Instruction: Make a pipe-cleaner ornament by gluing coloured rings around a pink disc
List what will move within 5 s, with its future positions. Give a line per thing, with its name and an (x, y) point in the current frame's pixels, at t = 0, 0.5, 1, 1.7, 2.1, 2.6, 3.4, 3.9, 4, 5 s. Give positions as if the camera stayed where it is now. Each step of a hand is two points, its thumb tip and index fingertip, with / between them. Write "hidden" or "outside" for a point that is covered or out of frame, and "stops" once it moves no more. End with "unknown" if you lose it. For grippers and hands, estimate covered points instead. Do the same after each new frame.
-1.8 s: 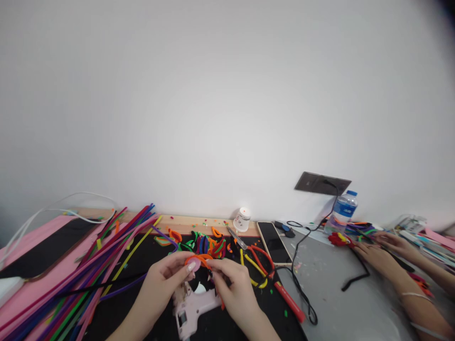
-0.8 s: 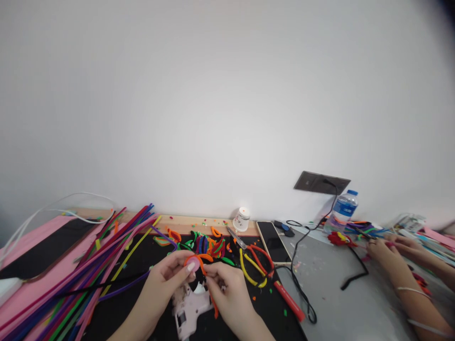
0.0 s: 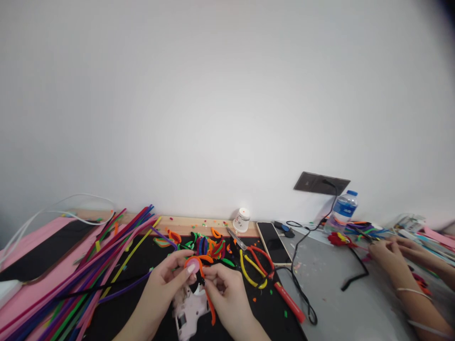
pink disc with orange pipe cleaner: (194, 264) (195, 268) (197, 273) (199, 276) (199, 275) (200, 275) (199, 291) (201, 298) stops
left hand: (198, 265)/(194, 256) (197, 267)/(195, 257) (200, 273)/(198, 262) (198, 277)/(198, 265) (198, 276)/(195, 265) (199, 279)/(195, 266) (203, 290)/(214, 278) (206, 294)/(210, 303) (206, 294)/(210, 303) (206, 295)/(209, 296)
right hand: (207, 283)/(199, 281) (202, 282)/(199, 283) (201, 280)/(203, 293) (198, 281)/(206, 288) (198, 284)/(207, 283) (198, 282)/(206, 281) (199, 305)/(207, 297) (208, 312)/(213, 300) stops

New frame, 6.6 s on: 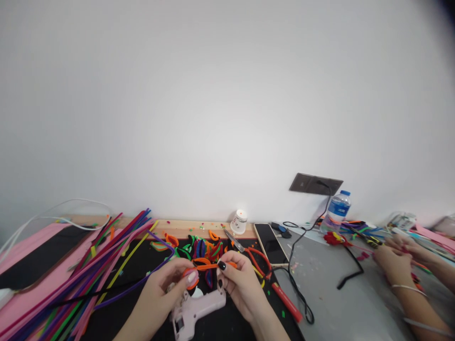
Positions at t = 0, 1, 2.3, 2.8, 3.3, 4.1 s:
pink disc with orange pipe cleaner: (191, 278) (190, 275) (170, 254) (175, 258) (175, 259) (180, 273)
pale pink hot glue gun: (192, 309) (192, 309) (195, 297) (218, 264) (233, 251) (257, 244)
green and white pipe-cleaner petal: (161, 276) (161, 276) (161, 276) (186, 265) (182, 309) (182, 309)
left hand: (193, 275)/(193, 273) (191, 272)/(190, 271) (175, 252)/(169, 246) (178, 253)/(173, 249) (179, 255)/(174, 252) (183, 266)/(182, 261)
right hand: (220, 264)/(222, 265) (222, 261)/(221, 266) (205, 310)/(198, 295) (211, 278)/(207, 261) (226, 255)/(226, 256) (247, 244)/(246, 255)

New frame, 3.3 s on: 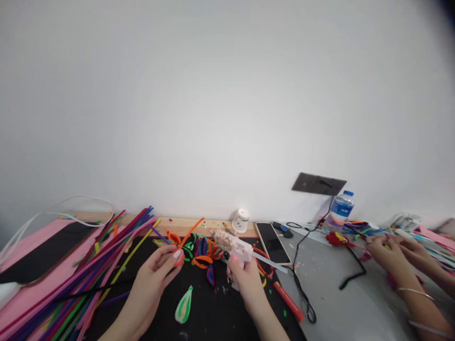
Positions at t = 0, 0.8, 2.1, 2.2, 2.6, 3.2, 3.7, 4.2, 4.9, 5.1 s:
pink disc with orange pipe cleaner: (178, 257) (183, 271) (173, 270) (171, 259) (177, 221) (186, 257) (185, 259) (186, 260) (183, 257) (183, 257)
pale pink hot glue gun: (236, 249) (260, 242) (265, 242) (266, 243) (263, 242) (227, 257) (224, 260) stops
green and white pipe-cleaner petal: (184, 306) (184, 306) (181, 283) (179, 273) (182, 232) (181, 237) stops
left hand: (182, 253)/(177, 249) (186, 264)/(184, 259) (178, 264)/(175, 258) (173, 254)/(171, 248) (179, 220)/(177, 218) (191, 251)/(186, 244) (192, 253)/(186, 249) (190, 255)/(186, 249) (187, 252)/(183, 247) (186, 251)/(182, 246)
right hand: (228, 253)/(228, 254) (249, 243)/(248, 254) (257, 240)/(256, 250) (257, 240)/(255, 249) (254, 241)/(252, 248) (218, 263)/(220, 270) (214, 268)/(217, 273) stops

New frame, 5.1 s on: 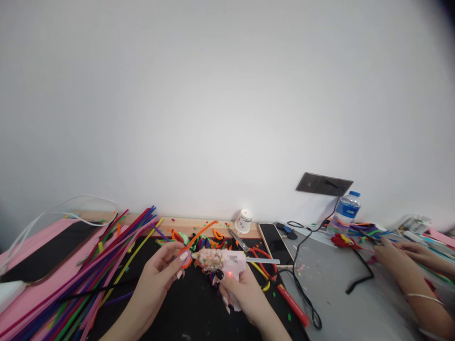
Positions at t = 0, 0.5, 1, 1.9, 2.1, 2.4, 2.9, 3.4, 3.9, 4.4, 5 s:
right hand: (218, 271)/(220, 275) (218, 271)/(220, 275) (216, 272)/(219, 275) (214, 275)/(217, 278) (213, 274)/(218, 277) (211, 277)/(216, 279) (211, 277)/(214, 284) (213, 276)/(217, 277) (214, 272)/(220, 278) (213, 274)/(218, 275) (211, 277)/(216, 281)

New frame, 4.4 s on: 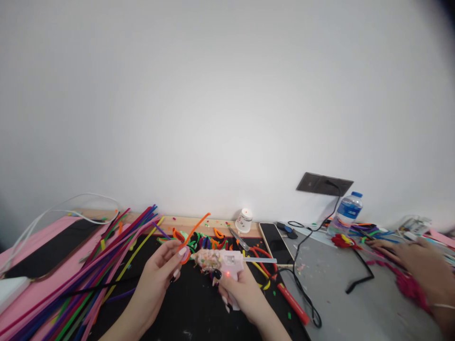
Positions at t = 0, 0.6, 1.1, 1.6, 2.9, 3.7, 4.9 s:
right hand: (214, 272)/(219, 273) (212, 275)/(217, 280) (210, 276)/(217, 283) (208, 277)/(211, 279) (212, 274)/(220, 273) unknown

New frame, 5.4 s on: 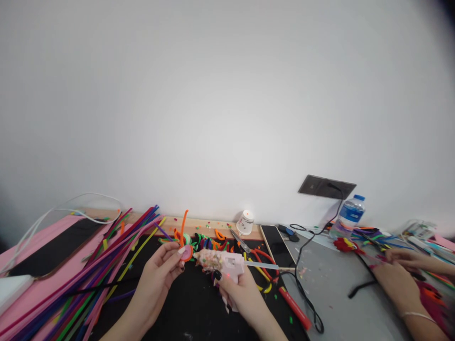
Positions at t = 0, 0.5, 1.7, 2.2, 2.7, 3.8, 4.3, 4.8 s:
pink disc with orange pipe cleaner: (186, 253) (178, 246) (210, 292) (202, 273) (198, 267) stops
pale pink hot glue gun: (226, 264) (221, 268) (198, 308) stops
left hand: (187, 251)/(179, 247) (179, 244)/(170, 242) (209, 285)/(205, 289) (201, 269)/(202, 267) (197, 264)/(197, 262) (198, 263)/(200, 258) (200, 263)/(202, 258) (202, 264)/(201, 258)
right hand: (216, 273)/(221, 272) (216, 283)/(213, 279) (229, 261)/(230, 268) (228, 265)/(226, 270) (225, 271)/(218, 275) (219, 277)/(207, 279) stops

